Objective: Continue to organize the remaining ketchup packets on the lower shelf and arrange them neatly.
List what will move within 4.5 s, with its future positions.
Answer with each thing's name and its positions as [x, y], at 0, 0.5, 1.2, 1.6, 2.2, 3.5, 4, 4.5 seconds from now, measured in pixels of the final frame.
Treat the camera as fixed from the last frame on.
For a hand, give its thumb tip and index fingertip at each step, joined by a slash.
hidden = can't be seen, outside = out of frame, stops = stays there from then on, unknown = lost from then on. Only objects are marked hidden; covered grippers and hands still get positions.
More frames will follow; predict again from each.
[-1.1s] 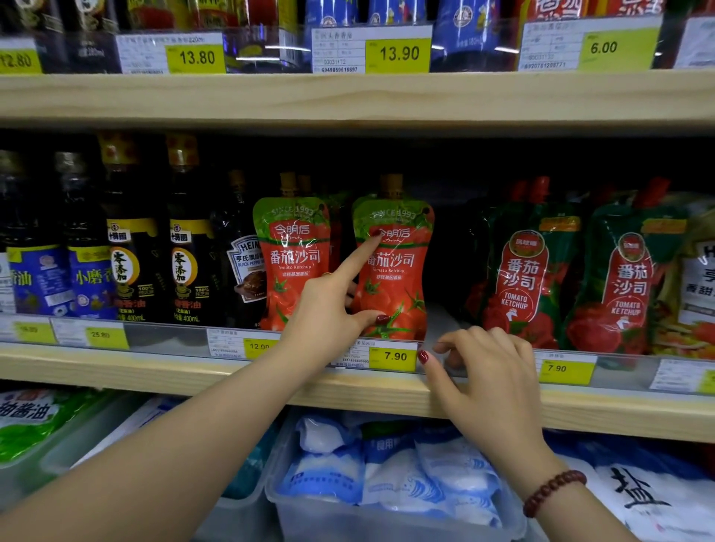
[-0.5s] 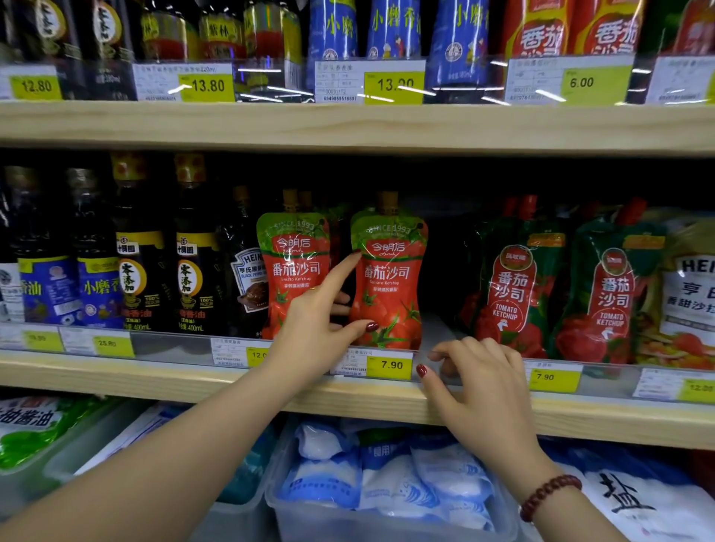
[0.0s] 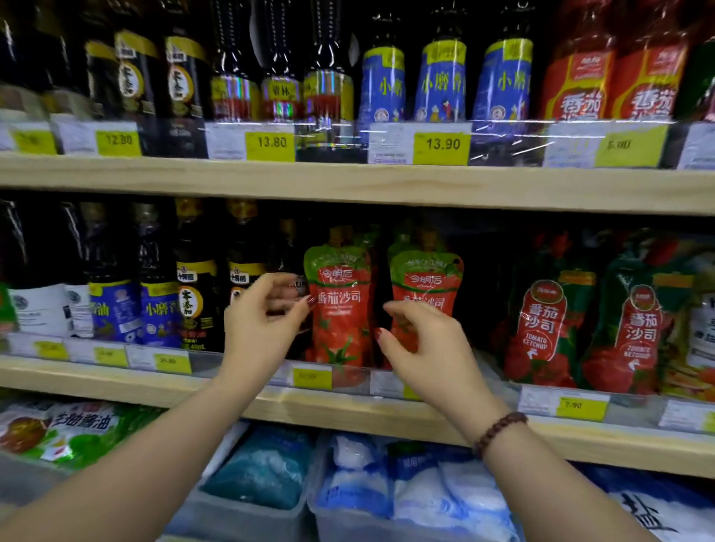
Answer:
left hand: [307, 299]/[300, 278] [328, 323]/[308, 272] [412, 333]/[392, 279] [403, 329]/[385, 283] [545, 351]/[503, 289] [635, 353]/[605, 293] [643, 355]/[595, 293] [578, 384]/[585, 350]
right hand: [379, 330]/[380, 301] [331, 329]/[346, 291] [420, 339]/[448, 295] [441, 345]/[464, 298] [536, 359]/[581, 314] [646, 353]/[662, 317] [641, 355]/[663, 314] [613, 378]/[617, 346]

